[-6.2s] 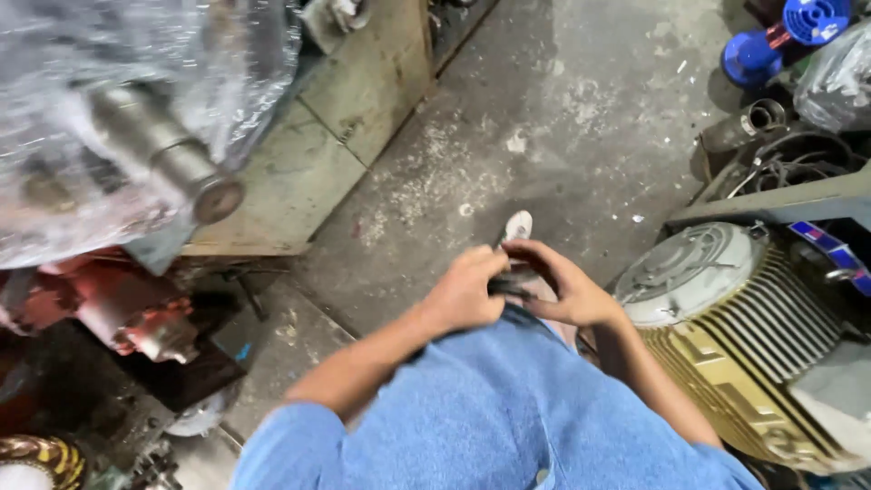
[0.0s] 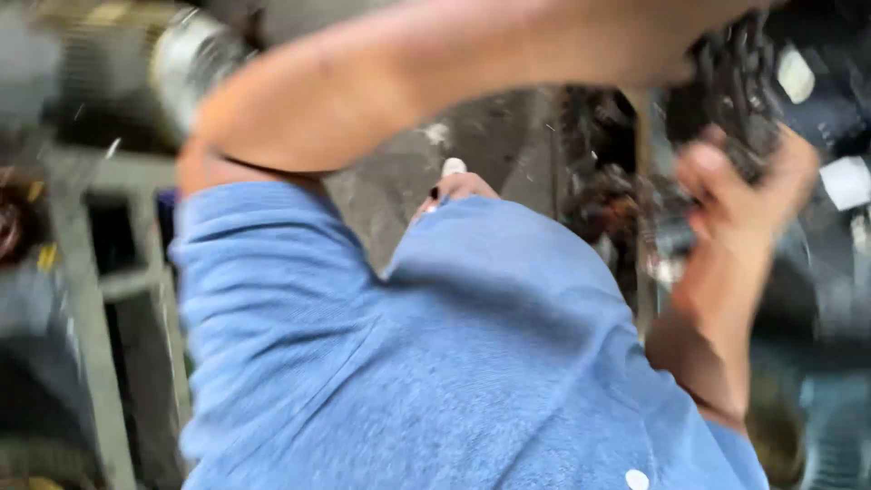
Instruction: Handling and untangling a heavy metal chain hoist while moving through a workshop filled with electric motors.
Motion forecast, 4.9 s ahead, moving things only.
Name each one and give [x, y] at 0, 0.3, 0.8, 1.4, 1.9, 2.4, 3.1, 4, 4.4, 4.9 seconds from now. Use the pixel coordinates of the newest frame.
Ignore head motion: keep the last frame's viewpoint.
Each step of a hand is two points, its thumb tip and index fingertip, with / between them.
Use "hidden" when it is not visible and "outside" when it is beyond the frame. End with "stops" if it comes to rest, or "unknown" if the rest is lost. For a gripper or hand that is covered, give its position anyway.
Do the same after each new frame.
dark metal chain: [735, 95] outside outside outside outside outside outside outside outside outside
left hand: [684, 59]/[731, 30] [484, 36]/outside outside outside outside outside outside outside outside outside
right hand: [701, 147]/[722, 143] [560, 13]/[611, 12] outside outside outside outside outside outside outside outside

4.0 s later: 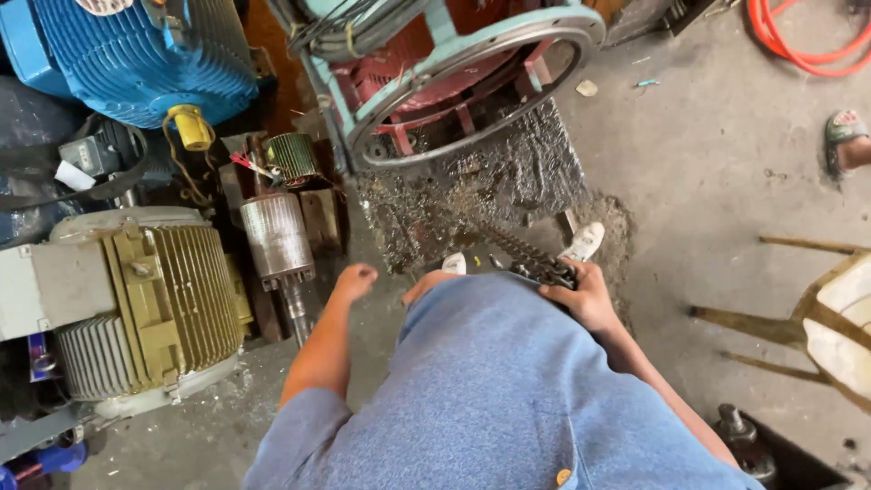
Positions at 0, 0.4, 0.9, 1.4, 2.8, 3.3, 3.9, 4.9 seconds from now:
dark metal chain: [542, 265] [659, 185] [721, 125] [764, 40] outside [792, 13] [777, 32] [775, 49]
left hand: [378, 274]/[374, 272] [475, 278]/[472, 278] [486, 259]/[481, 264] [600, 230]/[590, 237] [635, 232]/[629, 242] [636, 231]/[632, 240] [621, 251]/[620, 258] [600, 262]/[601, 268]
right hand: [543, 288]/[551, 286] [652, 204]/[659, 200] [723, 148]/[729, 142] [781, 57]/[781, 53] [832, 3]/[832, 0] [813, 18]/[816, 16] [791, 43]/[796, 44] [774, 70]/[790, 64]

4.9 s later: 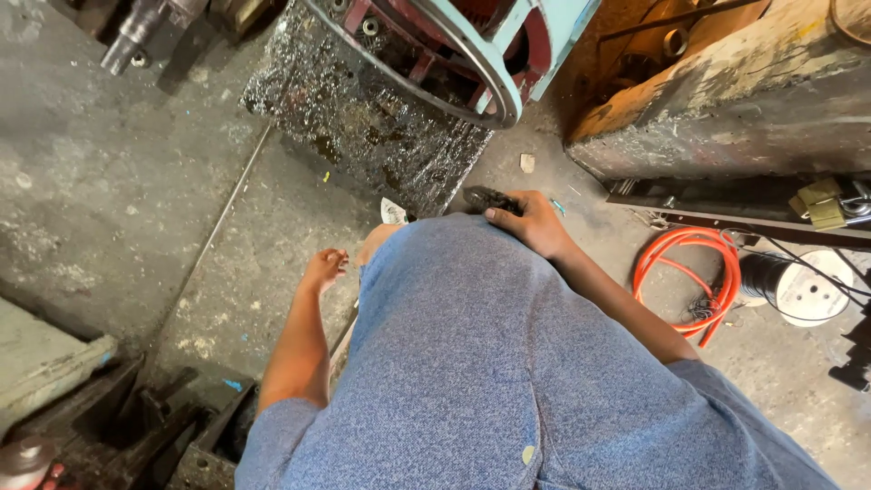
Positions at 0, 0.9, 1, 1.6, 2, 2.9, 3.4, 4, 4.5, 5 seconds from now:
dark metal chain: [495, 201] [511, 198] [513, 198] [523, 200] [523, 195] [484, 199] [470, 202] [474, 195] [466, 178] [456, 172]
left hand: [348, 246]/[349, 252] [342, 238]/[344, 245] [340, 239]/[342, 249] [350, 238]/[352, 248] [354, 250]/[355, 259] [343, 253]/[353, 264] [342, 260]/[354, 272] [343, 258]/[354, 268] [351, 278]/[370, 286] [362, 291]/[382, 297]
right hand: [478, 211]/[493, 222] [495, 206]/[504, 219] [496, 206]/[504, 217] [505, 211]/[516, 222] [507, 207]/[517, 218] [479, 207]/[488, 217] [471, 211]/[481, 219] [478, 203]/[487, 206] [472, 186]/[484, 188] [475, 170]/[488, 169]

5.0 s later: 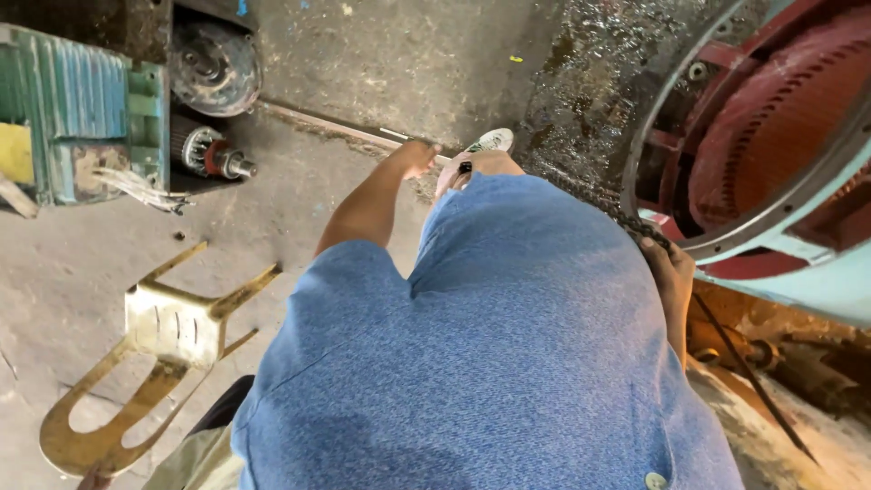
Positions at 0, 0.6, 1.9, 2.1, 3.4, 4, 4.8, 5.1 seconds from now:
dark metal chain: [633, 225] [628, 265] [617, 298] [617, 307] [634, 356] [636, 329] [626, 244] [633, 256]
left hand: [440, 145]/[435, 166] [448, 142]/[440, 159] [487, 113]/[465, 125] [510, 115]/[485, 124] [512, 167]/[492, 174] [497, 143]/[479, 153] [474, 78]/[459, 97] [474, 87]/[458, 107]
right hand: [645, 245]/[643, 255] [617, 266]/[609, 270] [611, 286]/[598, 294] [611, 296]/[598, 302] [627, 348]/[612, 356] [630, 319]/[616, 332] [619, 245]/[603, 253] [627, 249]/[609, 259]

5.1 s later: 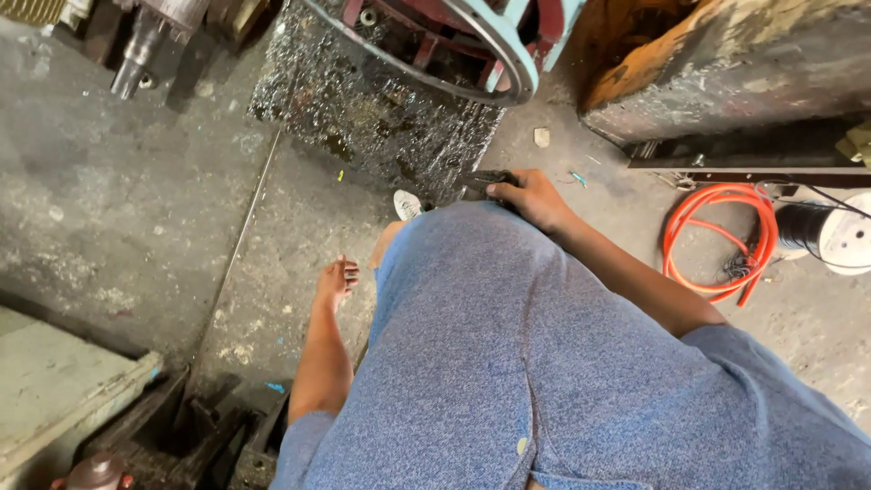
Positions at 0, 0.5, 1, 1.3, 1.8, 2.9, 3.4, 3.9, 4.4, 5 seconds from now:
dark metal chain: [490, 178] [516, 179] [509, 184] [499, 187] [489, 189] [478, 197] [473, 193] stops
left hand: [341, 253]/[357, 264] [355, 250]/[370, 260] [354, 254]/[370, 264] [352, 256]/[370, 266] [353, 268]/[372, 277] [346, 268]/[365, 277] [344, 267]/[364, 275] [348, 266]/[369, 275] [349, 271]/[371, 278] [351, 275]/[373, 282]
right hand: [481, 187]/[490, 200] [508, 188]/[516, 201] [504, 192]/[511, 202] [498, 193]/[509, 204] [489, 195]/[506, 208] [482, 201]/[501, 214] [479, 199]/[496, 209] [478, 197]/[494, 208] [478, 193]/[496, 203] [472, 197]/[490, 208]

